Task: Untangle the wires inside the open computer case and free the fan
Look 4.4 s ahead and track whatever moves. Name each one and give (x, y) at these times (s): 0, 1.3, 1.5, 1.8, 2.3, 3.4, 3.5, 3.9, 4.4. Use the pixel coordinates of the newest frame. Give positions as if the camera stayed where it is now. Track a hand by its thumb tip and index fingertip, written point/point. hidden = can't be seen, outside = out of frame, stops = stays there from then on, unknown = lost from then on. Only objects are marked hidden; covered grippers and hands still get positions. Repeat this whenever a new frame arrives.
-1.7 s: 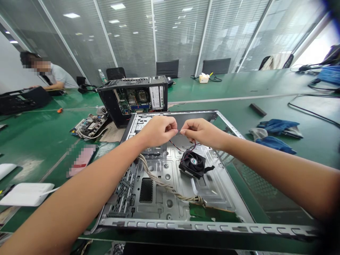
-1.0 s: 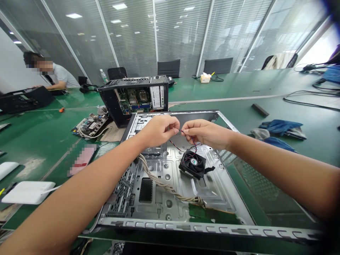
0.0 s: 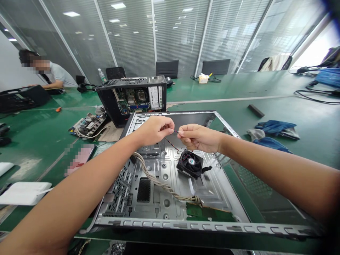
left hand: (172, 131)/(170, 134) (172, 136)/(173, 136) (172, 136)/(172, 138) (173, 138)/(174, 135) (176, 131)/(174, 131) (174, 137)/(170, 141) (175, 138)/(171, 142) (174, 137)/(173, 140) (171, 140)/(173, 136)

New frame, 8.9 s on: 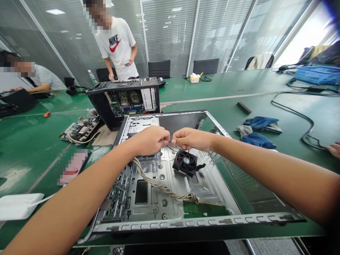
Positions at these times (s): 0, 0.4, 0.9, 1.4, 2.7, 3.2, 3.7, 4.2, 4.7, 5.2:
right hand: (173, 145)/(176, 146) (171, 145)/(175, 147) (170, 145)/(173, 149) (171, 143)/(174, 149) (171, 144)/(176, 151) (170, 144)/(175, 152) (171, 143)/(177, 151) (169, 141)/(174, 148) (170, 137)/(176, 143) (170, 138)/(176, 146)

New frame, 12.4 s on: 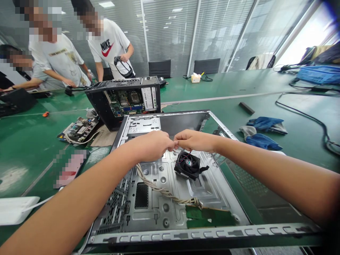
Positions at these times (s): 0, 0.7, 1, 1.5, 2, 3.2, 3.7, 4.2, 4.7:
left hand: (164, 149)/(169, 154) (165, 148)/(170, 146) (166, 144)/(168, 145) (165, 145)/(169, 147) (163, 149)/(169, 148) (164, 146)/(170, 146) (165, 145)/(169, 146) (165, 144)/(168, 146) (166, 144)/(167, 148)

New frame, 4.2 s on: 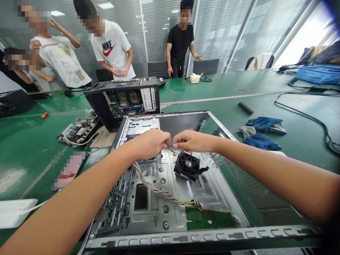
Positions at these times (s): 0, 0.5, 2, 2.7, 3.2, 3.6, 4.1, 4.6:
left hand: (164, 145)/(167, 147) (165, 146)/(166, 149) (166, 145)/(165, 147) (169, 141)/(170, 144) (167, 141)/(171, 144) (170, 141)/(169, 145) (166, 145)/(169, 148) (169, 140)/(168, 144)

